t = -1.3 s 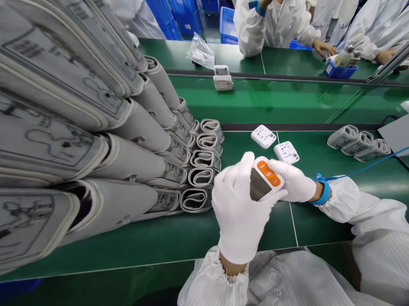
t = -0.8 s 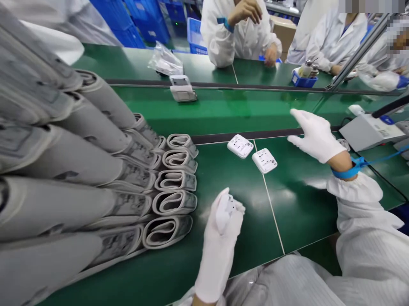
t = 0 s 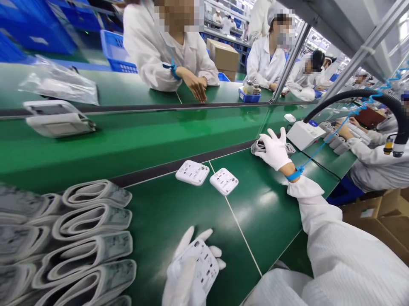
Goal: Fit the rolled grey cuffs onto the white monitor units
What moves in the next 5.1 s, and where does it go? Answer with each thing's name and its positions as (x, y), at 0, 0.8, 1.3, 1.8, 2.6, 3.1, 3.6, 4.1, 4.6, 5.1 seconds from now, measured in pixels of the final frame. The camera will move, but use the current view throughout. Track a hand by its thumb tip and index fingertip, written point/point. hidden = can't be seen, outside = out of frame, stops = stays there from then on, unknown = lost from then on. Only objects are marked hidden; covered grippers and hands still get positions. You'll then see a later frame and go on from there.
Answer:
white monitor unit: (197, 270) (162, 292) (166, 270) (156, 286) (167, 280) (175, 276) (139, 291) (140, 283) (148, 279) (150, 267)
rolled grey cuff: (259, 148) (183, 258) (189, 269) (186, 261) (176, 296) (186, 266) (170, 288) outside outside (136, 303)
left hand: (207, 241)/(190, 225) (183, 257)/(183, 232) (159, 265)/(171, 233) (153, 277)/(135, 252) unknown
right hand: (257, 151)/(259, 139) (198, 272)/(176, 207) (224, 284)/(174, 223) (208, 269)/(178, 217) (206, 296)/(178, 241) (205, 281)/(182, 233) (200, 238)/(186, 240) (202, 252)/(181, 242) (209, 254)/(182, 253) (208, 253)/(177, 244)

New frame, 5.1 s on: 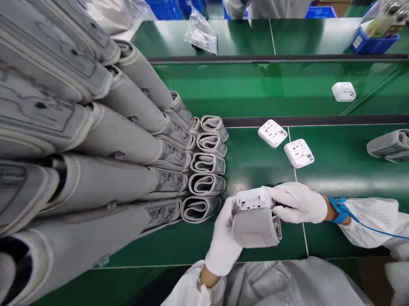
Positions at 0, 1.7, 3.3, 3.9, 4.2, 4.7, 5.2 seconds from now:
white monitor unit: (254, 200) (232, 183) (179, 46) stops
rolled grey cuff: (256, 228) (239, 206) (182, 63) stops
white monitor unit: (344, 91) (344, 91) (278, 225) (273, 225) (268, 233) (261, 241) (267, 228)
rolled grey cuff: (387, 144) (387, 144) (387, 144) (378, 139) (376, 135) (375, 146) (272, 184)
left hand: (249, 203)/(249, 199) (251, 196)/(244, 181) unknown
right hand: (274, 208)/(257, 188) (263, 200)/(251, 167) (265, 205)/(264, 173) (379, 147)/(377, 130) (366, 140)/(379, 129) (363, 156)/(360, 129) (278, 184)/(271, 154)

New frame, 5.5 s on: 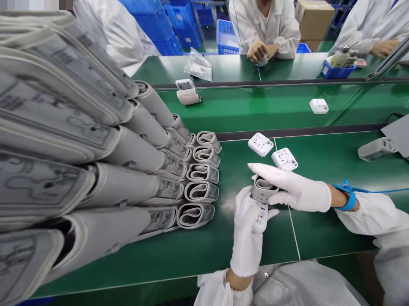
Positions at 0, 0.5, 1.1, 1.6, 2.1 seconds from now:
white monitor unit: (259, 216) (256, 202) (248, 193) (264, 194) (269, 201)
rolled grey cuff: (264, 189) (269, 178) (265, 207) (268, 209) (273, 210)
left hand: (258, 200)/(251, 187) (240, 194)/(245, 182) (241, 232)/(227, 189) (249, 229)/(237, 192) (274, 226)/(246, 183)
right hand: (267, 198)/(251, 165) (267, 200)/(255, 162) (259, 233)/(251, 178) (260, 234)/(253, 179) (262, 231)/(250, 182)

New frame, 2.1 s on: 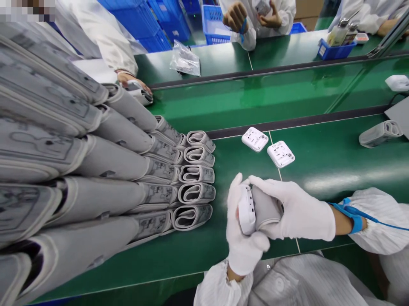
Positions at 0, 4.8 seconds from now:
white monitor unit: (247, 209) (204, 78)
rolled grey cuff: (266, 209) (207, 91)
white monitor unit: (398, 82) (317, 74)
left hand: (265, 228)/(240, 181) (241, 200)/(231, 182)
right hand: (257, 229)/(243, 180) (289, 105)/(300, 83)

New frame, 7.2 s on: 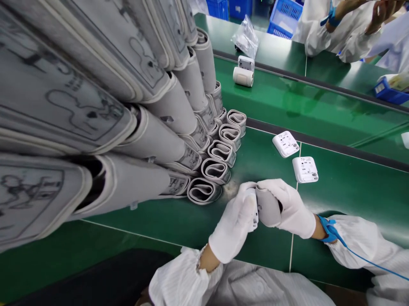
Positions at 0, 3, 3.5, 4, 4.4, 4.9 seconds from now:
white monitor unit: (253, 209) (237, 198) (306, 96) (324, 80) (306, 71) (306, 71)
rolled grey cuff: (268, 207) (253, 211) (310, 106) (318, 93) (303, 82) (303, 82)
rolled grey cuff: (236, 120) (236, 120) (236, 120) (236, 120) (232, 124) (261, 154)
rolled grey cuff: (229, 134) (229, 134) (229, 134) (229, 134) (229, 134) (253, 175)
rolled grey cuff: (222, 151) (222, 151) (222, 151) (222, 151) (222, 151) (239, 188)
rolled grey cuff: (215, 170) (215, 170) (215, 170) (215, 170) (215, 170) (227, 183)
rolled grey cuff: (203, 190) (203, 190) (203, 190) (203, 190) (203, 190) (185, 204)
right hand: (259, 216)/(257, 187) (257, 204)/(253, 191) (301, 112)/(307, 108) (302, 69)/(304, 58) (244, 138)/(223, 124) (261, 167)/(256, 167)

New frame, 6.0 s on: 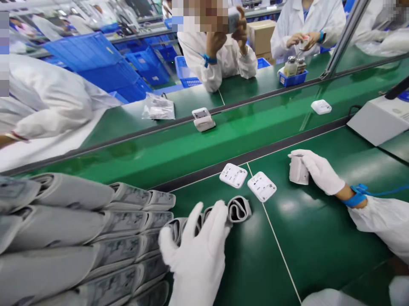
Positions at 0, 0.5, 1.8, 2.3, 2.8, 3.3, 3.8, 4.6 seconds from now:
white monitor unit: (261, 186) (263, 180) (267, 205) (265, 204) (266, 212) (273, 213) (273, 210) (274, 209)
rolled grey cuff: (298, 169) (290, 171) (298, 167) (288, 197) (285, 206) (289, 209) (291, 208) (287, 233)
left hand: (215, 229)/(226, 207) (264, 192)/(270, 179) (271, 202)/(266, 185) (258, 203)/(259, 189) (276, 223)/(258, 202) (288, 241)/(273, 204) (283, 226)/(264, 194) (278, 212)/(279, 204)
right hand: (301, 158)/(291, 157) (293, 184)/(283, 165) (308, 153)/(289, 156) (288, 212)/(280, 179) (282, 226)/(276, 183) (285, 228)/(276, 189) (285, 228)/(277, 191) (289, 206)/(277, 201)

